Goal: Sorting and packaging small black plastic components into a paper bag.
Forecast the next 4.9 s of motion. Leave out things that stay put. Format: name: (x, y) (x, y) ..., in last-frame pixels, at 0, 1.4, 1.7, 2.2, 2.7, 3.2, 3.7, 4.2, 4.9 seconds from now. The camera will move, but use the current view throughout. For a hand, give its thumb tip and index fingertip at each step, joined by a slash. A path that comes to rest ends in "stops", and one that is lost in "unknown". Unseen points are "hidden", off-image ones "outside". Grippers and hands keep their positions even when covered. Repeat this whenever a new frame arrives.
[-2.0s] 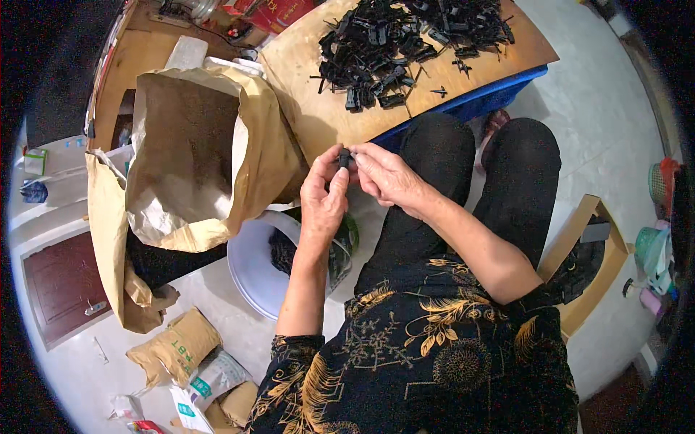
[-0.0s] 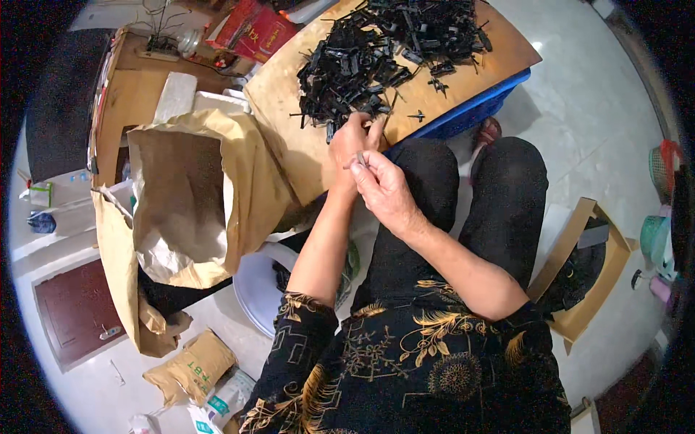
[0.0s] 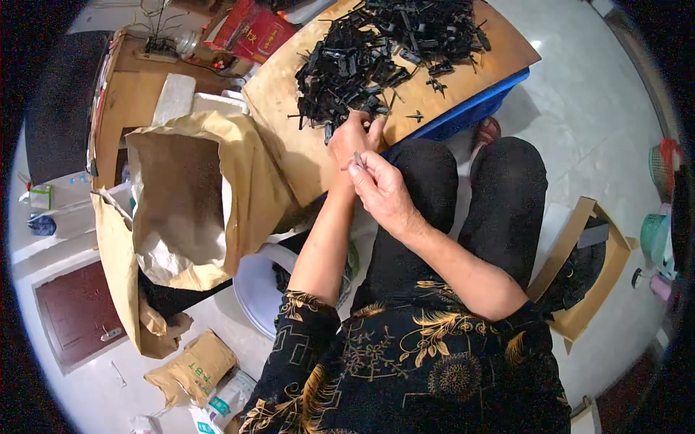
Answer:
small metal blade: (358, 159) (336, 186) (336, 190) (336, 190) (341, 183) (343, 179) (344, 185) (331, 196) (354, 170)
black plastic component: (368, 123) (331, 210) (324, 199) (326, 193) (306, 191) (327, 220) (331, 216) (320, 202) hidden
left hand: (378, 123)/(364, 122) (339, 209)/(329, 200) (336, 202)/(326, 183) (336, 198)/(330, 182) (317, 195)/(304, 175) (319, 213)/(315, 186) (345, 215)/(337, 187) (337, 206)/(330, 191) (333, 155)/(329, 158)
right hand: (351, 168)/(345, 170) (336, 192)/(331, 197) (339, 195)/(329, 186) (338, 192)/(332, 182) (337, 187)/(333, 181) (335, 196)/(334, 194) (332, 200)/(337, 207) (336, 198)/(340, 207) (346, 175)/(345, 174)

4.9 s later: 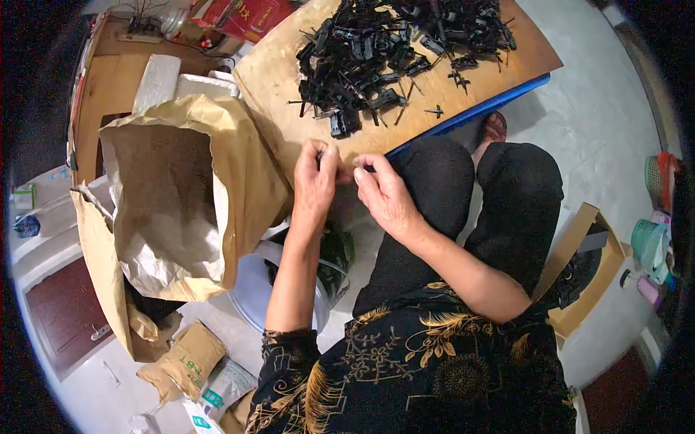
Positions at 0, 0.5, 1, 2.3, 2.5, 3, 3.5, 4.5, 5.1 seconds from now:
small metal blade: (364, 167) (379, 157) (377, 146) (354, 176) (350, 181) (349, 172) (363, 166) (354, 177) (349, 182)
black plastic component: (388, 101) (392, 98) (339, 112) (345, 190) (342, 187) (342, 180) (317, 188) (344, 193) (346, 185)
left hand: (342, 149)/(336, 152) (380, 102)/(371, 97) (351, 106)/(339, 109) (359, 195)/(345, 166) (356, 193)/(343, 168) (351, 183)/(340, 163) (312, 184)/(306, 154) (345, 201)/(340, 175) (348, 194)/(342, 171)
right hand: (356, 173)/(353, 170) (370, 161)/(367, 160) (367, 154)/(372, 138) (360, 183)/(364, 189) (358, 185)/(361, 188) (354, 175)/(360, 181) (355, 181)/(347, 179) (364, 182)/(347, 181) (356, 186)/(342, 176)

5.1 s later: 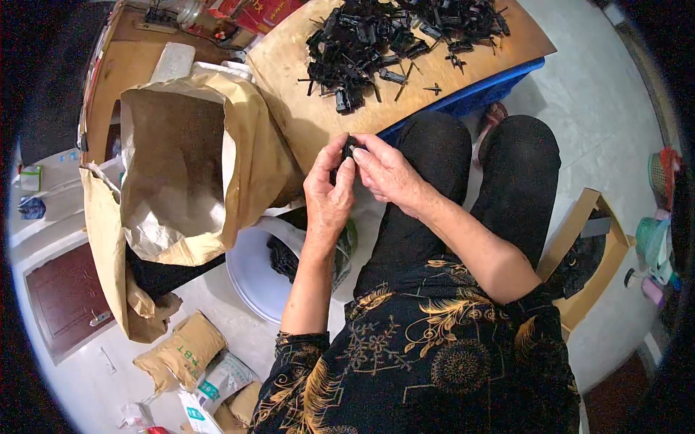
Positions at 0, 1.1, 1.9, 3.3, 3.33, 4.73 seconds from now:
small metal blade: (352, 149) (378, 124) (388, 118) (390, 113) (385, 113) (348, 157)
black plastic component: (392, 76) (392, 76) (381, 63) (362, 101) (365, 108) (342, 158)
left hand: (350, 161)/(345, 140) (356, 139)/(353, 125) (380, 80)/(379, 73) (357, 108)/(351, 113) (357, 115)/(351, 120) (353, 168)/(339, 147)
right hand: (357, 151)/(345, 144) (372, 130)/(366, 134) (379, 119)/(373, 125) (378, 117)/(372, 118) (380, 116)/(373, 115) (356, 162)/(362, 166)

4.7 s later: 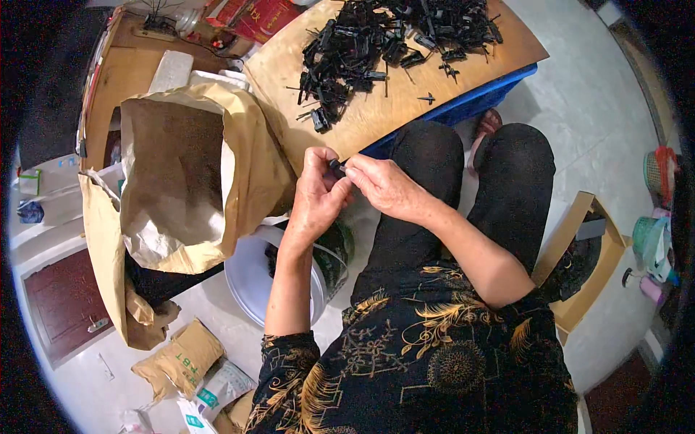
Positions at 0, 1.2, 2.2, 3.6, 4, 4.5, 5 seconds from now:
small metal blade: (343, 167) (356, 159) (342, 171) (358, 151) (362, 146) (377, 128) (383, 122)
black plastic component: (337, 168) (351, 201) (341, 170) hidden hidden hidden hidden
black plastic component: hidden hidden hidden hidden (352, 83) (335, 111) (355, 145)
left hand: (348, 178)/(334, 158) (338, 190)/(345, 173) (339, 179)/(335, 156) (357, 92)/(341, 89) (357, 90)/(344, 87) (338, 97)/(336, 102) (341, 170)/(337, 164)
right hand: (351, 172)/(357, 176) (347, 182)/(339, 180) (345, 174)/(335, 167) (354, 155)/(348, 152) (358, 150)/(352, 146) (370, 132)/(365, 127) (382, 128)/(371, 133)

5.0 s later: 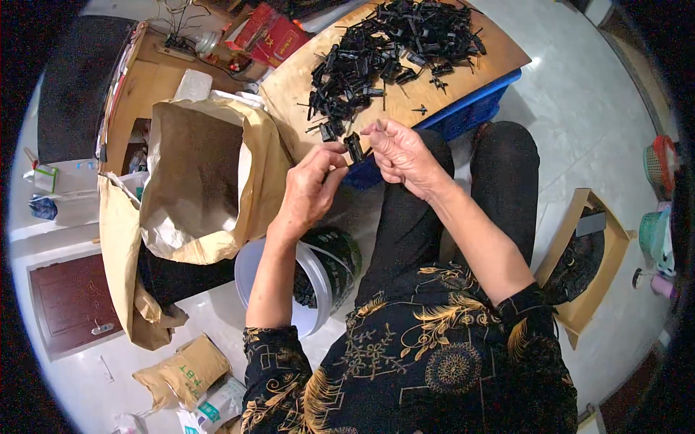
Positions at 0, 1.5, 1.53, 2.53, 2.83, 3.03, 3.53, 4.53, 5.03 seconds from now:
small metal blade: (377, 127) hidden hidden (349, 173) (347, 174) (347, 174) (355, 176) (340, 188) (342, 182)
black plastic component: (354, 148) (344, 177) (343, 176) (349, 170) (342, 176) (336, 182) (344, 190) (333, 191) hidden
left hand: (343, 171)/(340, 165) (348, 184)/(343, 168) (347, 184)/(342, 167) (347, 178)/(344, 161) (341, 179)/(342, 163) (333, 185)/(335, 167) (352, 203)/(345, 176) (341, 196)/(332, 183) (283, 261)/(275, 251)
right hand: (376, 131)/(368, 138) (353, 163)/(354, 176) (355, 163)/(352, 175) (351, 174)/(346, 164) (351, 176)/(344, 174) (349, 178)/(343, 184) (349, 190)/(349, 196) (345, 191)/(348, 192) (342, 186)/(343, 185)

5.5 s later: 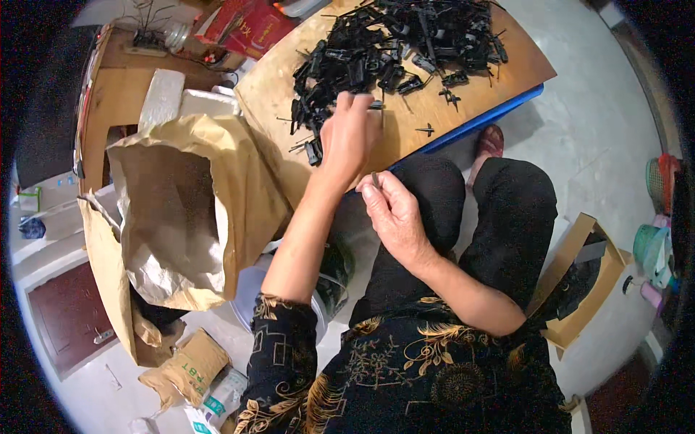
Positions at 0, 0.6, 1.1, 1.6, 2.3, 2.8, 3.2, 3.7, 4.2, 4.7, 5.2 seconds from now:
small metal blade: (376, 179) (376, 174) (387, 170) (366, 196) (346, 202) (341, 203) (333, 197) (361, 190) (358, 197) (344, 203) (343, 200)
black plastic component: hidden (330, 88) (353, 192) (346, 209) (335, 205) (334, 204) (321, 201) (329, 221) (347, 230) (338, 208) (343, 198)
left hand: (365, 118)/(366, 103) (344, 95)/(339, 84) (348, 202)/(354, 185) (363, 224)/(354, 190) (351, 215)/(344, 195) (347, 213)/(339, 199) (333, 206)/(324, 194) (321, 221)/(327, 190) (352, 238)/(354, 204) (338, 218)/(334, 192) (342, 209)/(339, 187)
right hand: (365, 188)/(362, 194) (367, 181)/(362, 187) (375, 178)/(369, 183) (353, 209)/(356, 213) (350, 205)/(350, 212) (347, 206)/(352, 210) (341, 201)/(342, 201) (346, 211)/(342, 208) (343, 220)/(342, 216) (347, 210)/(335, 201) (347, 203)/(337, 191)

